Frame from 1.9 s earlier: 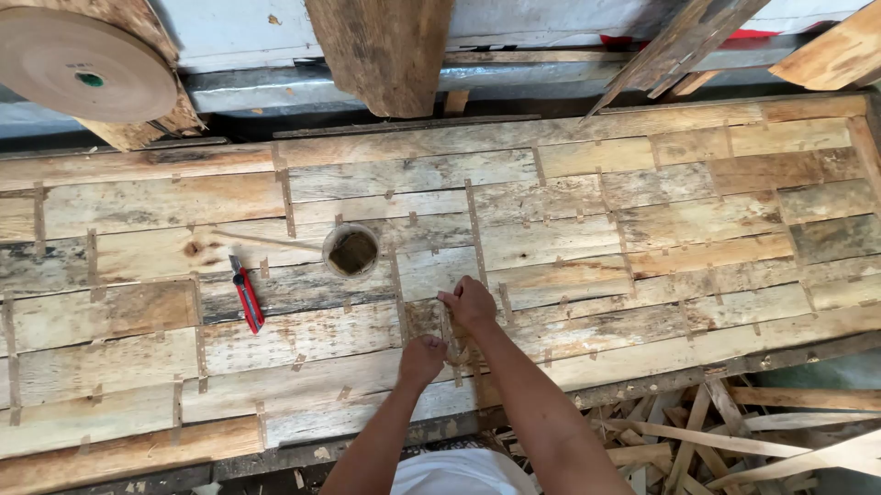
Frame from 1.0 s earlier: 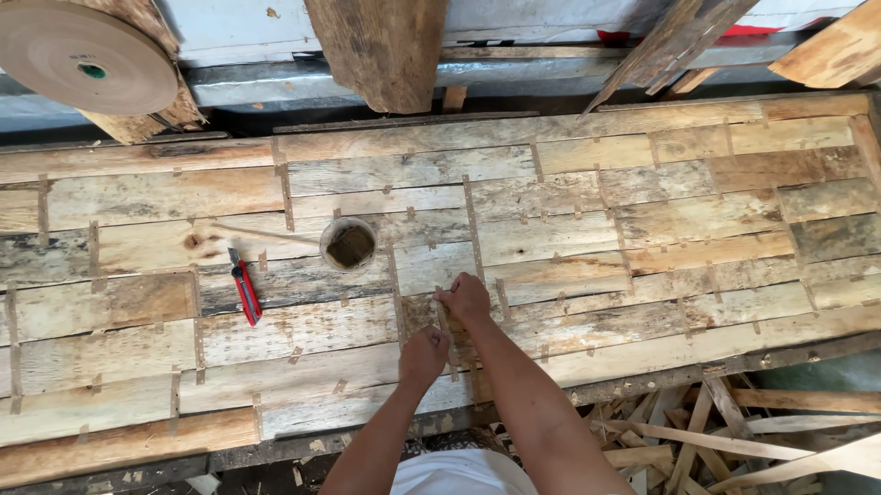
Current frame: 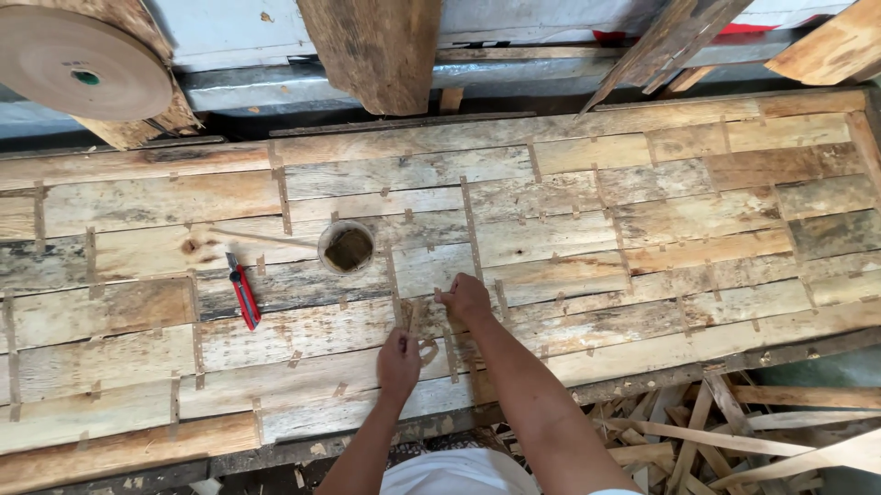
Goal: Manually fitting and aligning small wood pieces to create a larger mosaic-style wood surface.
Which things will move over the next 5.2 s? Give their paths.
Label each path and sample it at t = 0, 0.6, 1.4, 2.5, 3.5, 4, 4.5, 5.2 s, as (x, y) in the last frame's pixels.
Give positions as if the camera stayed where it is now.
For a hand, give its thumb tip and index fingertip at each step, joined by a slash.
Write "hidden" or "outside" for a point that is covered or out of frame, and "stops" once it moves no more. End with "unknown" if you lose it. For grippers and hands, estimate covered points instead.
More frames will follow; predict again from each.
red utility knife: (242, 293) (242, 293) (242, 293) (242, 293) (242, 293) (242, 293) (227, 290) (252, 238)
strip of brown paper tape: (414, 327) (407, 320) (393, 309) (372, 319) (294, 338) (240, 337) (213, 339) (247, 323)
left hand: (413, 336)/(410, 341) (406, 329)/(406, 336) (389, 321)/(393, 325) (375, 328)/(373, 327) (293, 345)/(290, 343) (245, 350)/(249, 350) (219, 353)/(225, 354) (242, 333)/(249, 329)
right hand: (434, 299)/(456, 294) (430, 287)/(455, 290) (398, 266)/(413, 231) (400, 299)/(418, 262) (362, 315)/(377, 277) (354, 312)/(368, 276) (225, 325)/(237, 286) (274, 287)/(273, 279)

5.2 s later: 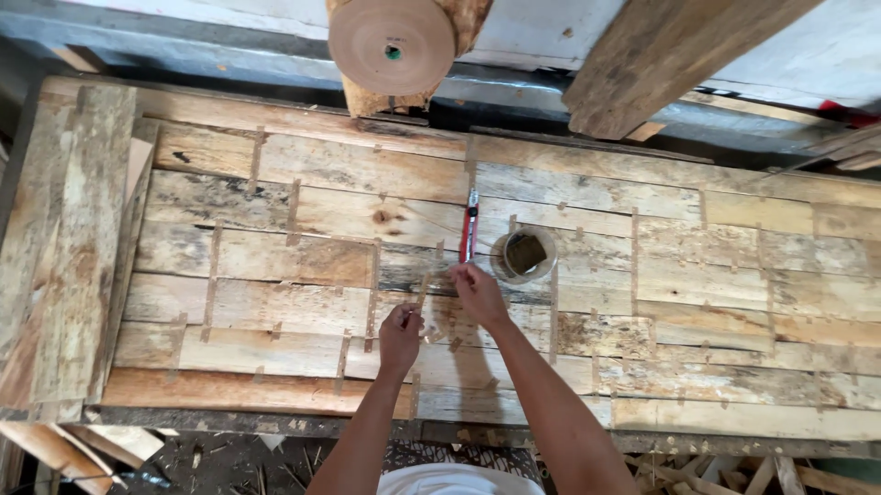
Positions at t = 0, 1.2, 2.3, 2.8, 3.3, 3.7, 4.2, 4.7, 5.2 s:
strip of brown paper tape: (420, 302) (425, 312) (418, 309) (418, 311) (418, 311) (417, 315) (417, 314) (420, 325) (399, 326)
left hand: (416, 311)/(419, 308) (418, 324)/(420, 331) (417, 322)/(417, 330) (415, 321)/(416, 330) (414, 321)/(414, 328) (422, 320)/(417, 324) (419, 324)/(422, 320) (422, 333)/(419, 331) (393, 327)/(394, 328)
right hand: (458, 276)/(455, 268) (430, 291)/(433, 290) (422, 290)/(424, 285) (416, 290)/(427, 278) (413, 299)/(426, 282) (412, 306)/(427, 278) (411, 305)/(427, 272) (413, 298)/(427, 276) (410, 297)/(428, 280)

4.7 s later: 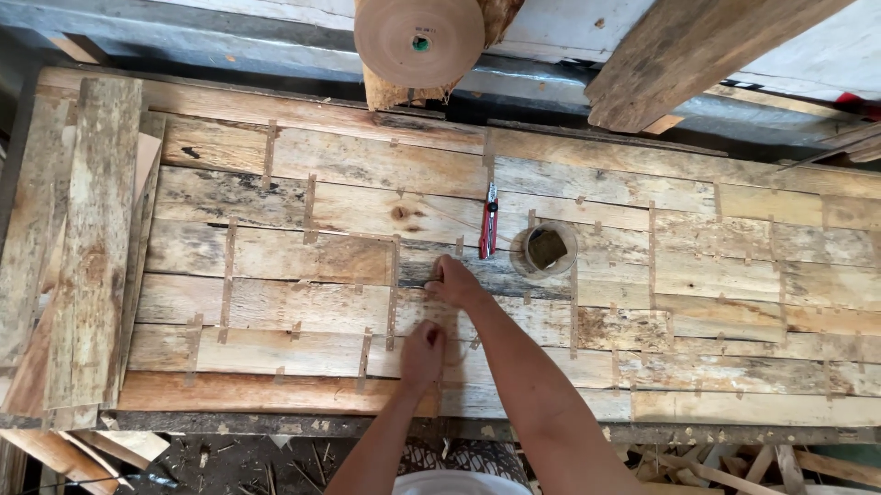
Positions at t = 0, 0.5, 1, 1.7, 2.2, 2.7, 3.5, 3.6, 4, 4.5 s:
strip of brown paper tape: (439, 323) (418, 324) (415, 322) (416, 321) (430, 330) (496, 328) (544, 260) (544, 260) (539, 263) (501, 281)
left hand: (442, 331)/(438, 330) (412, 326)/(412, 327) (411, 323)/(410, 328) (412, 321)/(411, 325) (422, 336)/(420, 329) (489, 333)/(490, 320) (530, 275)/(522, 288) (532, 272)/(524, 287) (535, 270)/(523, 286) (495, 293)/(492, 301)
right hand: (429, 296)/(442, 274) (427, 296)/(445, 278) (427, 292)/(446, 282) (430, 287)/(446, 278) (452, 326)/(449, 308) (507, 323)/(508, 321) (545, 260)/(583, 237) (539, 261)/(582, 237) (533, 268)/(576, 245) (539, 260)/(568, 247)

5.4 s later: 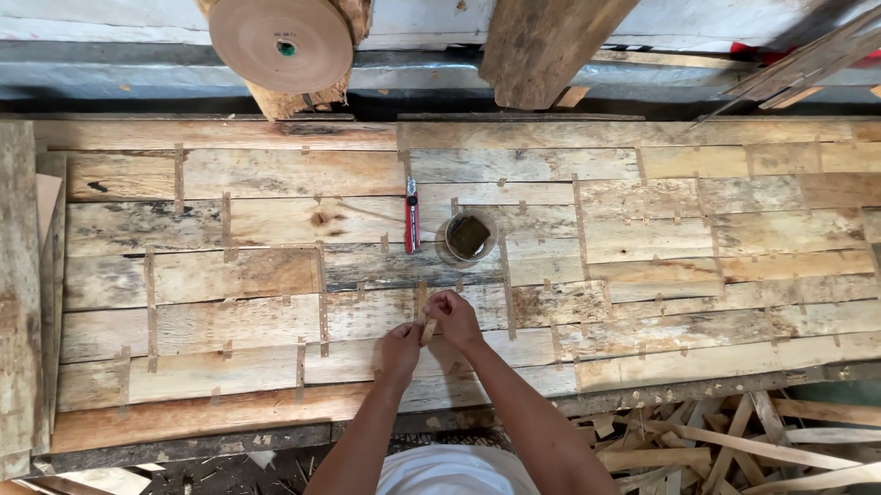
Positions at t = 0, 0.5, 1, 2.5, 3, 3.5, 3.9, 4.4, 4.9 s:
strip of brown paper tape: (427, 319) (424, 316) (419, 315) (415, 304) stops
left hand: (418, 324)/(425, 327) (419, 325)/(424, 326) (415, 329)/(412, 334) (401, 305)/(400, 312) (399, 304)/(398, 315) (400, 303)/(398, 313) (399, 303)/(397, 310) (401, 304)/(397, 314) (408, 311)/(403, 316)
right hand: (427, 307)/(430, 302) (428, 303)/(431, 299) (426, 302)/(429, 300) (423, 280)/(432, 279) (422, 278)/(435, 277) (421, 280)/(434, 272) (419, 281)/(434, 271) (405, 297)/(433, 259) (405, 300)/(444, 250)

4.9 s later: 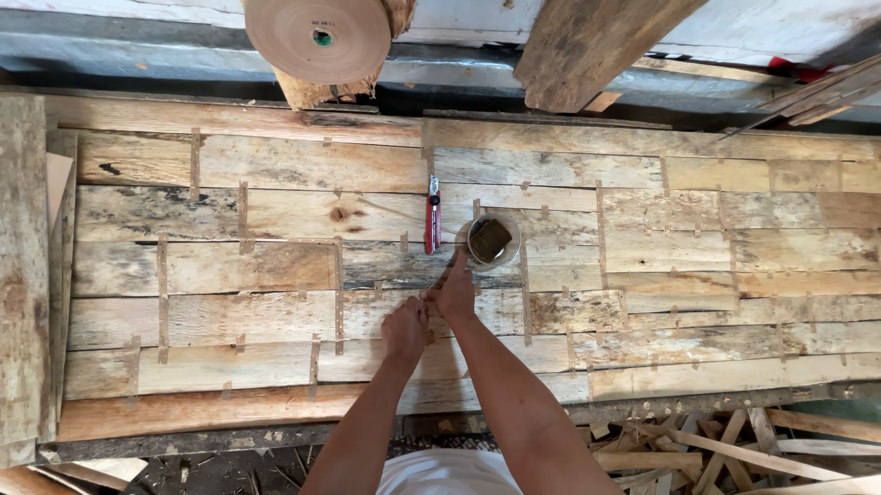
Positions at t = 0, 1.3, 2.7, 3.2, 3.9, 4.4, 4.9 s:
strip of brown paper tape: (427, 305) (421, 326) (403, 308) stops
left hand: (423, 307)/(417, 312) (413, 312)/(410, 306) (402, 309)/(399, 304) stops
right hand: (421, 297)/(463, 248) (424, 324)/(437, 283) (408, 330)/(415, 287) (417, 327)/(422, 283) (420, 325)/(424, 284) (426, 322)/(436, 281) (417, 331)/(422, 290)

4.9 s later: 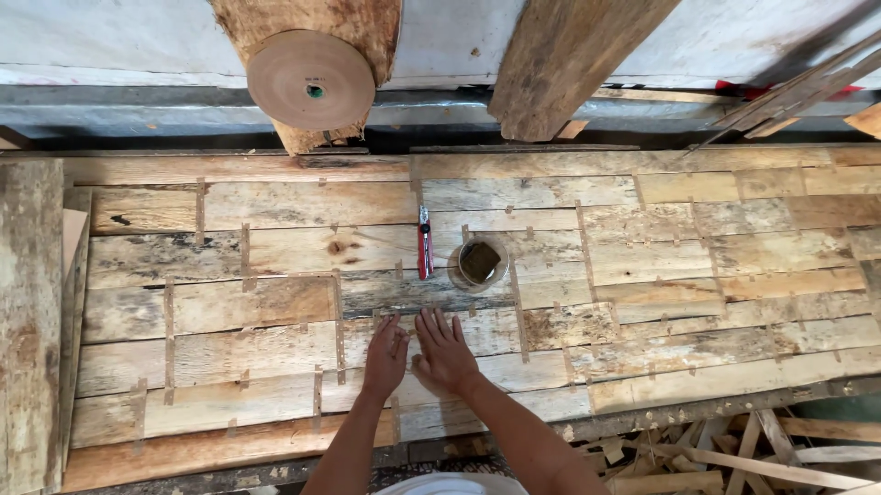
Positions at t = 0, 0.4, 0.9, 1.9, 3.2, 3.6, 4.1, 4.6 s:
strip of brown paper tape: (409, 336) (407, 340) (420, 344) (477, 269) (435, 275) (436, 302) (437, 329) (434, 312)
left hand: (405, 336)/(403, 335) (397, 334)/(397, 334) (409, 340)/(408, 335) (461, 282)/(459, 295) (417, 283)/(419, 289) (413, 308)/(410, 317) (416, 330)/(414, 335) (415, 311)/(407, 318)
right hand: (419, 355)/(421, 314) (431, 343)/(431, 305) (438, 338)/(435, 319) (490, 259)/(502, 246) (471, 264)/(504, 236) (464, 294)/(464, 290) (456, 326)/(457, 326) (452, 311)/(458, 320)

